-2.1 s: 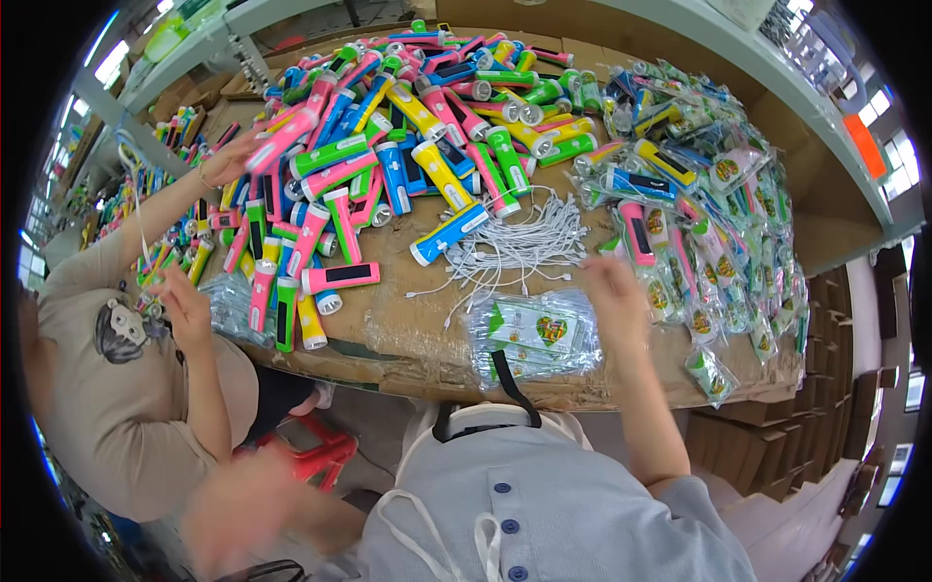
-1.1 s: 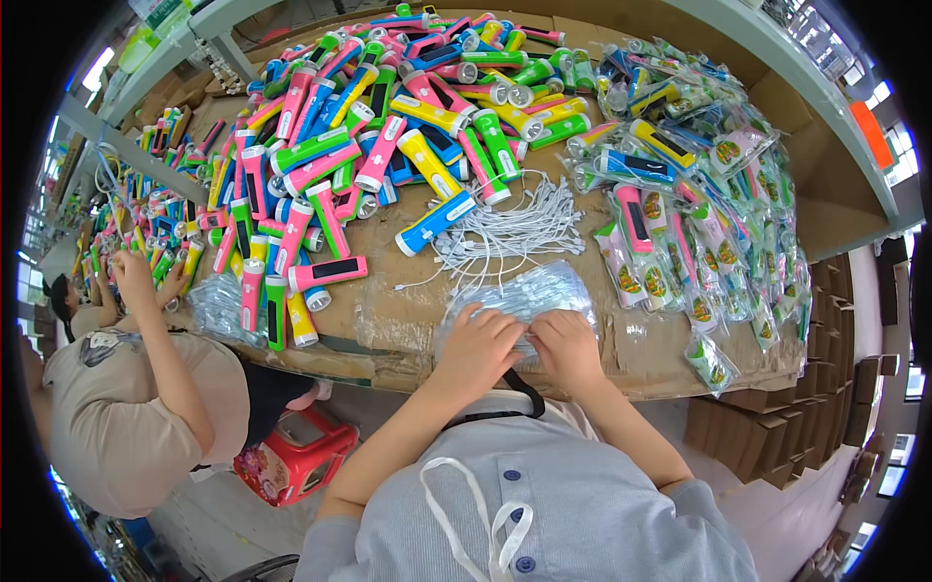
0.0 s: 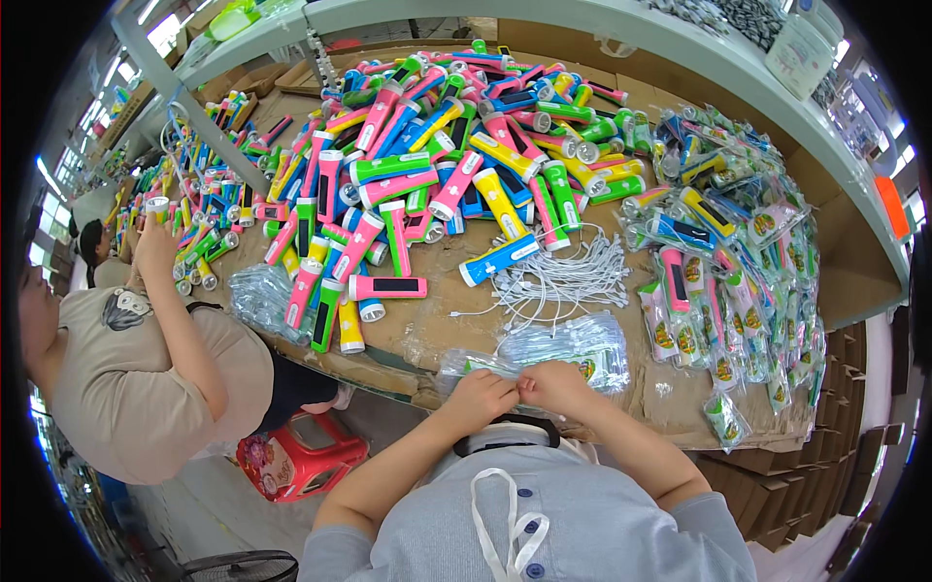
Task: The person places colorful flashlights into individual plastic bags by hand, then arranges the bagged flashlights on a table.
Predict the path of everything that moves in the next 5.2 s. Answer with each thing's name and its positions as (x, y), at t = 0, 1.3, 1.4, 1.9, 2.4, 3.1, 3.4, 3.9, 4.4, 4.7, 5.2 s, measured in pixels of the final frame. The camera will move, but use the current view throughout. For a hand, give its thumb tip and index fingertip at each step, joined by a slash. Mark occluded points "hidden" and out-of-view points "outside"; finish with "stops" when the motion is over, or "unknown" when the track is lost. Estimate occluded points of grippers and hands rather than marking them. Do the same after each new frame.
blue and yellow flashlight: (499, 260) (499, 260) (499, 260) (500, 257) (478, 368) (453, 364) (517, 377) (709, 286) (735, 295) stops
clear printed plastic bag: (495, 371) (493, 366) (495, 365) (498, 366) (498, 358) (469, 363) (519, 378) (712, 288) (738, 297) stops
clear printed plastic bag: hidden hidden hidden hidden hidden hidden (515, 344) (515, 344) (521, 368) (506, 372) (486, 377)
left hand: (507, 402)/(509, 396) (464, 354)/(455, 355) (461, 349)/(453, 350) (449, 361)/(446, 354) (452, 348)/(453, 337) (508, 376)/(506, 366) (449, 368)/(449, 363) (493, 340)/(490, 323) (513, 357)/(510, 354) (489, 364)/(488, 362) (493, 389)/(499, 380)
right hand: (522, 395)/(526, 389) (503, 394)/(505, 391) (502, 406)/(510, 403) (512, 271)/(501, 250) (492, 390)/(492, 357) (515, 376)/(517, 359) (564, 360)/(578, 352) (758, 293)/(764, 292) (525, 365)/(526, 353) (549, 365)/(547, 357) (510, 384)/(512, 379)

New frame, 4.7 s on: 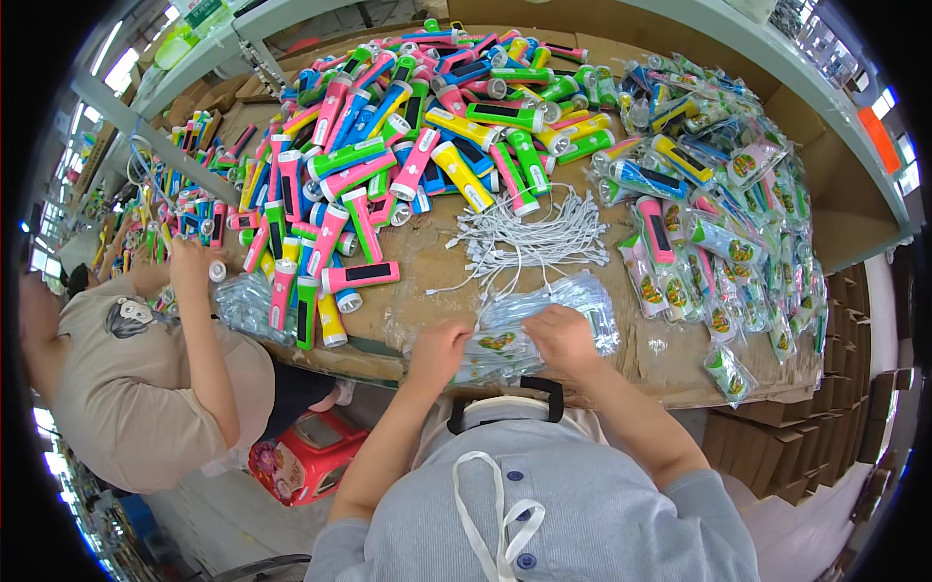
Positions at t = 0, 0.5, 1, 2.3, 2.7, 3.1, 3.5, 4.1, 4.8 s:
pink and green flashlight: (360, 275) (360, 275) (360, 275) (360, 275) (369, 266) (431, 345) (439, 342) (476, 359) (522, 360)
clear printed plastic bag: (488, 346) (467, 354) (483, 343) (441, 356) (446, 350) (449, 329) (445, 331) (488, 356) (525, 356)
short white cable: hidden hidden (518, 278) (432, 358) (443, 362) hidden hidden hidden hidden
left hand: (469, 340)/(468, 337) (474, 364)/(480, 355) (442, 380)/(443, 377) (408, 352)/(404, 351) (405, 346)/(404, 342) (401, 330)/(401, 327) (395, 326)/(394, 322) (512, 356)/(510, 346) (522, 338)/(529, 331)
right hand: (531, 334)/(527, 326) (492, 358)/(494, 353) (519, 296)/(523, 292) (418, 363)/(424, 354) (373, 297)/(372, 267) (448, 362)/(447, 340) (461, 360)/(465, 345) (513, 360)/(519, 339) (537, 328)/(541, 318)

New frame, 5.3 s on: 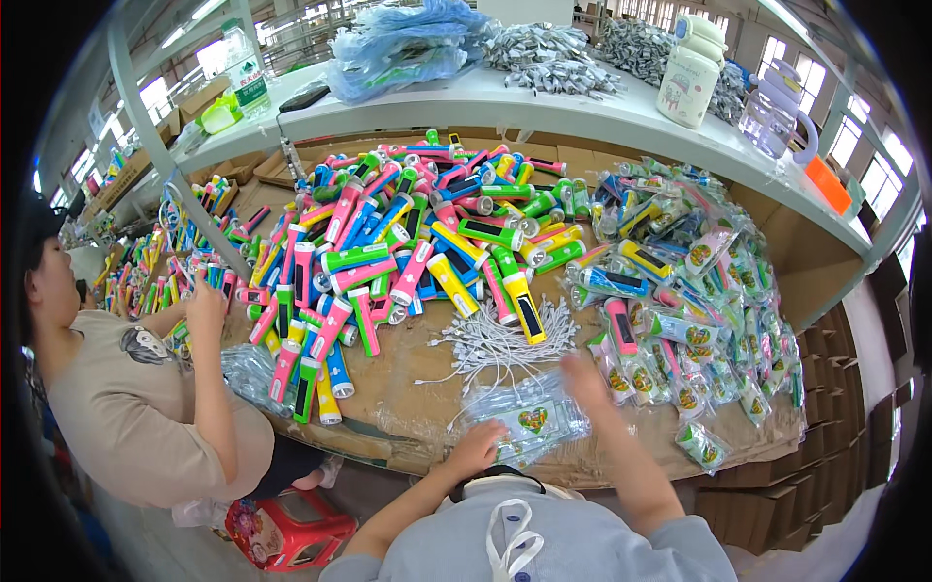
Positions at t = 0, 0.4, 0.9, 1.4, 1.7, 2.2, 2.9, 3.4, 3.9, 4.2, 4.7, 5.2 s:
yellow and pink flashlight: (524, 307) (524, 307) (524, 307) (524, 307) (524, 307) (524, 307) (515, 299) (450, 398) (464, 444) (465, 446) (449, 441) (435, 439)
clear printed plastic bag: (517, 426) (503, 444) (489, 442) (486, 409) (456, 436) (453, 444) (472, 438) (460, 446) (469, 442) (473, 443) (457, 440) (442, 437)
short white cable: hidden hidden hidden hidden hidden hidden hidden hidden (480, 359) (485, 339) (445, 453) (449, 469)
left hand: (498, 450)/(507, 433) (489, 433)/(486, 426) (470, 435)/(462, 434) (463, 413)/(461, 409) (470, 431)/(468, 426) (464, 442)/(464, 436) (444, 463)/(440, 455) (431, 422)/(424, 416) (427, 436)/(424, 435) (429, 439)/(427, 438) (430, 425)/(429, 427) (411, 420)/(409, 425)
right hand: (559, 377)/(563, 356) (506, 433)/(506, 426) (503, 434)/(504, 430) (515, 406)/(517, 404) (488, 431)/(488, 425) (475, 441)/(484, 436) (515, 324)/(532, 295) (453, 415)/(461, 401) (467, 361)/(473, 354) (487, 340)/(484, 331) (465, 446)/(466, 440) (457, 461)/(468, 458)

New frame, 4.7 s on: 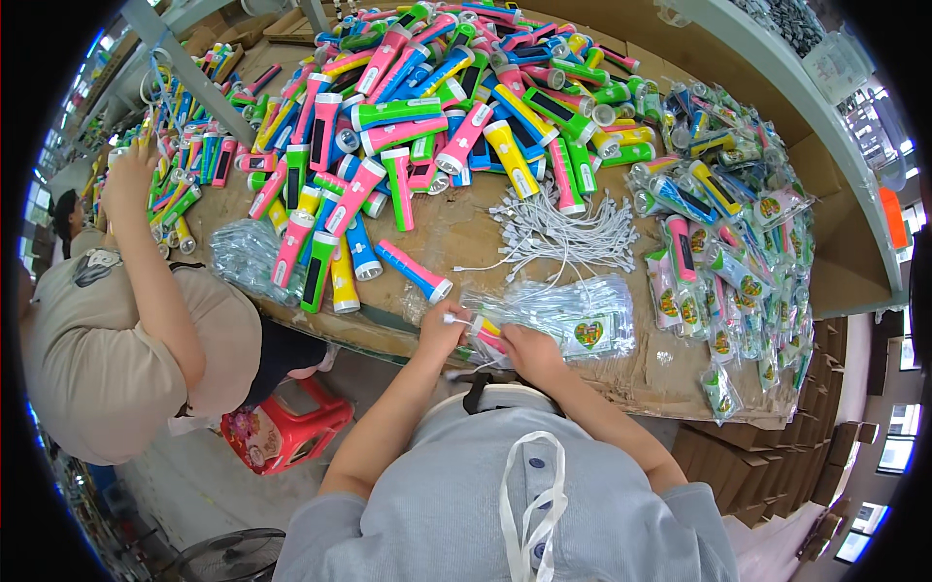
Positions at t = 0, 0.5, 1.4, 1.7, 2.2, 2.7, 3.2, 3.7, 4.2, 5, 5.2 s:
yellow and pink flashlight: (492, 338) (476, 333) (490, 346) (482, 342) (502, 336) (504, 337) (539, 346) (597, 275) hidden hidden hidden
clear printed plastic bag: (495, 335) (478, 328) (489, 336) (482, 336) (501, 333) (502, 336) (535, 344) (594, 274) hidden hidden hidden
clear printed plastic bag: hidden hidden hidden hidden hidden hidden hidden (574, 344) (562, 340) (519, 344) (526, 336)
short white cable: (481, 349) (483, 367) hidden hidden (502, 348) hidden hidden hidden hidden hidden hidden
left hand: (465, 313)/(463, 315) (442, 305)/(438, 309) (465, 323)/(462, 324) (463, 314)/(459, 315) (450, 304)/(450, 287) (532, 348)/(534, 341) (525, 323)/(537, 308) (538, 373)/(545, 365) (541, 344)/(538, 337) (521, 338)/(528, 326) (515, 327)/(515, 321)
right hand: (505, 344)/(506, 337) (495, 360)/(504, 357) (515, 344)/(516, 341) (492, 332)/(495, 331) (545, 348)/(539, 339) (537, 349)/(551, 334) (551, 363)/(556, 352) (666, 254)/(674, 254) (592, 336)/(592, 324) (536, 338)/(541, 324) (563, 344)/(569, 335)

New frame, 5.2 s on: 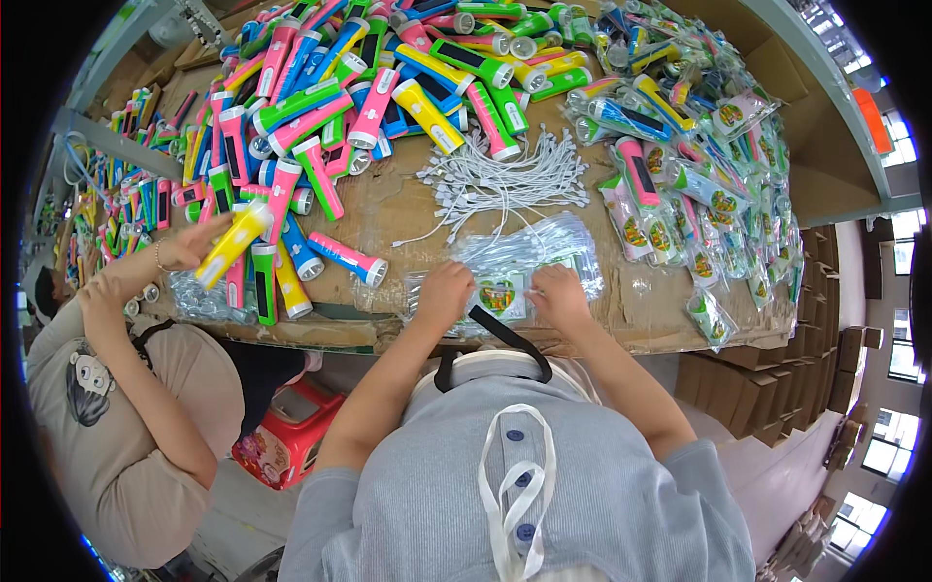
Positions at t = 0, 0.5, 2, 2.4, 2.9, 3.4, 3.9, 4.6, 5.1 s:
green and yellow flashlight: (233, 244) (233, 244) (233, 244) (233, 244) (233, 244) (436, 191) (423, 286) (409, 302) (398, 307)
clear printed plastic bag: (488, 297) (472, 302) (453, 300) (452, 287) (427, 294) (432, 294) (425, 309) (411, 296) (409, 302)
short white cable: hidden hidden (430, 259) (446, 295) (422, 289) (427, 302) hidden hidden hidden
left hand: (473, 290)/(472, 284) (484, 304)/(486, 294) (421, 298)/(410, 286) (416, 286)/(409, 282) (392, 309)/(383, 301) (389, 301)/(385, 306) (408, 288)/(407, 285) (350, 295)/(344, 285) (449, 322)/(449, 314)
right hand: (528, 297)/(533, 286) (499, 301)/(500, 298) (458, 227)/(452, 237) (464, 309)/(468, 306) (432, 260)/(432, 243) (419, 182)/(445, 146) (426, 308)/(420, 258) (460, 319)/(460, 309) (466, 317)/(469, 306)

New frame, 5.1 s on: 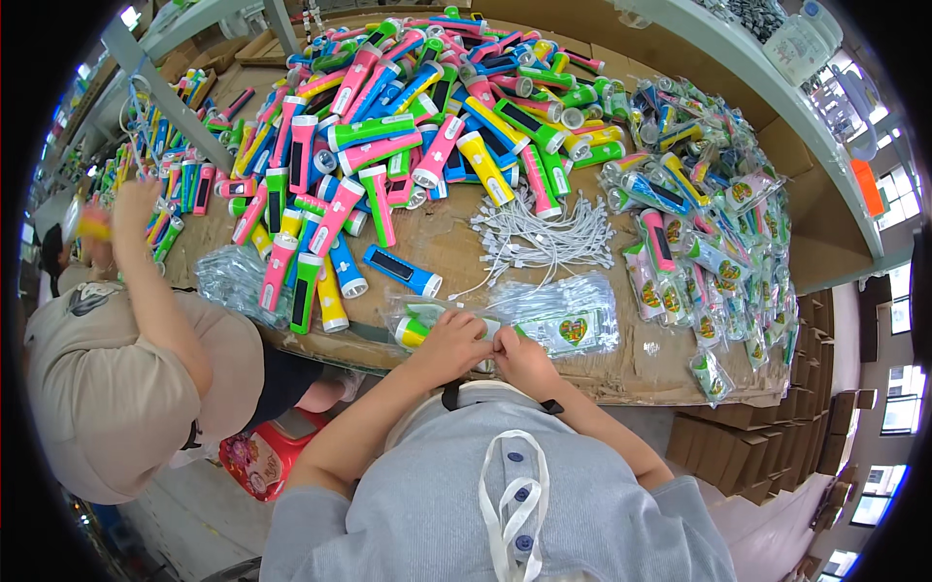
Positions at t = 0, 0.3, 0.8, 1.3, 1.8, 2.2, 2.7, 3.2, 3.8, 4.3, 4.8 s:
green and yellow flashlight: (434, 336) (469, 336) (456, 355) (738, 162) hidden hidden hidden hidden hidden hidden hidden
clear printed plastic bag: (444, 333) (472, 335) (458, 355) (731, 161) hidden hidden hidden hidden hidden hidden hidden
clear printed plastic bag: hidden hidden hidden (467, 336) (493, 349) (489, 356) (470, 341) (484, 343) (477, 348) (480, 345) (472, 347)
short white cable: hidden hidden hidden hidden hidden hidden hidden hidden (525, 190) (475, 336) (472, 349)
left hand: (481, 355)/(483, 348) (401, 342)/(405, 333) (463, 333)/(462, 329) (450, 326)/(446, 317) (486, 333)/(479, 331) (473, 346)/(465, 341) (494, 365)/(491, 359) (446, 376)/(443, 369) (444, 331)/(436, 313) (452, 326)/(442, 327) (424, 340)/(420, 340)
right hand: (495, 354)/(500, 344) (523, 340)/(527, 332) (482, 362)/(486, 354) (720, 203)/(722, 197) (495, 337)/(500, 330) (508, 340)/(512, 330) (507, 368)/(508, 360) (532, 309)/(531, 303) (555, 266)/(543, 280) (491, 377)/(497, 369) (425, 264)/(427, 233)

